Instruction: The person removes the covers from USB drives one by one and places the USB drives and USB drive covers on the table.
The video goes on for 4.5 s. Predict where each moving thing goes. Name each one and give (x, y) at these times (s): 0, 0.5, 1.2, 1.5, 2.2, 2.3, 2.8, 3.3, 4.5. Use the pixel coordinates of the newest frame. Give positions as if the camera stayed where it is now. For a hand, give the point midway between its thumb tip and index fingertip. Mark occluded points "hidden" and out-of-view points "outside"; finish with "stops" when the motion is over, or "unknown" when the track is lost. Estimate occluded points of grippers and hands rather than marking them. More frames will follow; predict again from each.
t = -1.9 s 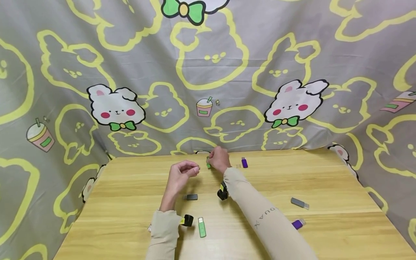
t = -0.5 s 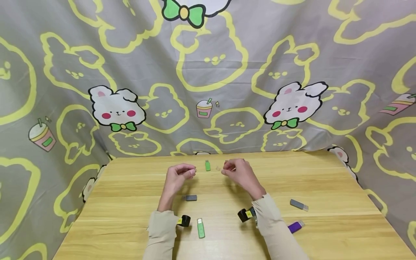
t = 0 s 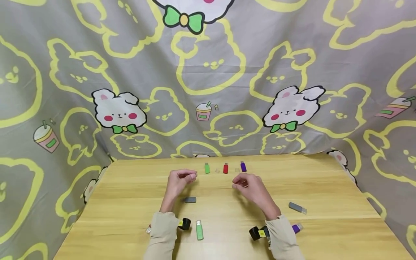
gray USB drive: (296, 207) (296, 207) (296, 207) (296, 207) (296, 207) (296, 207) (296, 207) (294, 206) (267, 184)
left hand: (195, 175) (195, 170) (199, 170) (200, 170) (194, 161) (194, 161) (193, 167) (192, 170) (207, 175)
right hand: (233, 185) (247, 190) (265, 192) (271, 191) (271, 183) (271, 181) (291, 197) (296, 206) (265, 186)

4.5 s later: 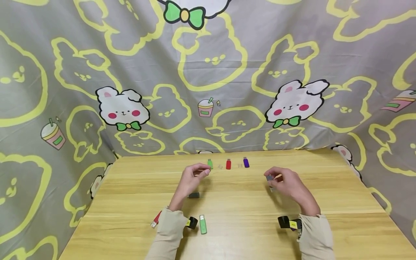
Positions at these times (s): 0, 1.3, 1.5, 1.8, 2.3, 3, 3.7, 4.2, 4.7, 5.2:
gray USB drive: (270, 179) (232, 179) (231, 179) (232, 180) (231, 180) (231, 181) (237, 177) (217, 173) (199, 164) (194, 165)
clear USB cover: hidden (226, 179) (226, 179) (227, 179) (228, 179) (227, 179) (204, 167) (185, 166) (178, 165) (177, 166)
left hand: (210, 171) (230, 181) (229, 179) (230, 179) (230, 179) (227, 177) (205, 169) (185, 167) (179, 166) (178, 167)
right hand: (268, 181) (236, 180) (235, 181) (234, 182) (233, 183) (234, 183) (239, 181) (219, 174) (200, 163) (195, 163)

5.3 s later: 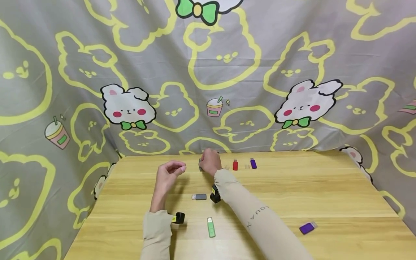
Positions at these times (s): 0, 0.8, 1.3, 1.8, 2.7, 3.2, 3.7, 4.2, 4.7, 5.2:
right hand: (201, 164) (205, 161) (225, 178) (247, 180) (276, 180) (276, 180) (274, 176) (280, 189) (298, 228) (307, 230)

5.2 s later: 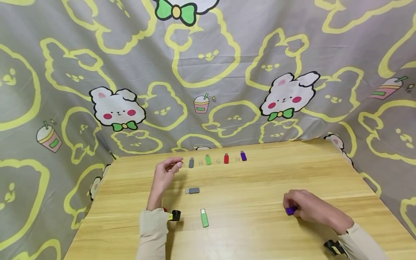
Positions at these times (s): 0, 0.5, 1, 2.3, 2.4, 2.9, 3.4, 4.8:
purple USB drive: (291, 211) (275, 189) (244, 171) (217, 170) (217, 170) (218, 171) (217, 172) (248, 167)
clear USB cover: hidden hidden (247, 180) (212, 169) (212, 169) (213, 169) (212, 169) (204, 166)
left hand: (181, 162) (189, 162) (196, 164) (215, 169) (215, 169) (215, 168) (214, 169) (205, 166)
right hand: (292, 213) (273, 190) (243, 173) (220, 171) (219, 171) (217, 174) (217, 175) (251, 165)

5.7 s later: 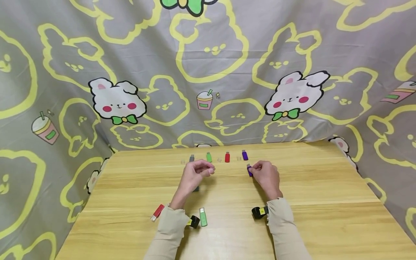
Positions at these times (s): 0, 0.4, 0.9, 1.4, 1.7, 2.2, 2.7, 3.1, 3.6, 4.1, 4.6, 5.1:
clear USB cover: (213, 170) (216, 171) (232, 166) (242, 170) stops
green USB drive: (203, 218) (203, 218) (203, 218) (203, 218) (203, 218) (203, 218) (203, 218) (203, 218) (203, 218) (203, 218) (208, 206) (212, 195)
clear USB cover: (202, 209) (202, 209) (202, 209) (202, 209) (202, 209) (202, 209) (202, 209) (202, 209) (202, 209) (202, 209) (197, 215) (207, 194)
left hand: (213, 170) (217, 172) (233, 168) (244, 170) (245, 171) (238, 164) (202, 153) (189, 155) (183, 156) (180, 157) (182, 158) (188, 158)
right hand: (252, 171) (253, 171) (269, 164) (276, 166) (275, 166) (273, 165) (268, 162) (249, 166) (214, 195) (199, 216) (200, 216) (210, 199)

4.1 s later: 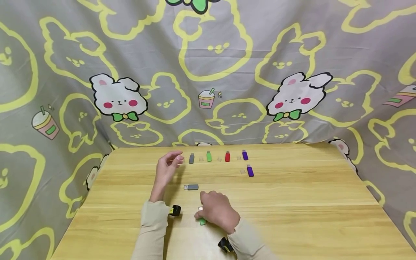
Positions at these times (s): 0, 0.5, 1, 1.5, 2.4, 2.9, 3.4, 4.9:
green USB drive: (203, 220) (207, 207) (211, 194) (228, 172) (223, 172) (221, 172) (230, 172) (230, 175)
clear USB cover: (201, 209) (196, 214) (207, 193) (223, 168) (218, 168) (217, 169) (208, 166) (208, 170)
left hand: (180, 155) (183, 156) (188, 157) (209, 164) (220, 169) (218, 170) (209, 166) (208, 170)
right hand: (199, 215) (200, 215) (210, 198) (226, 173) (223, 172) (222, 172) (230, 173) (230, 173)

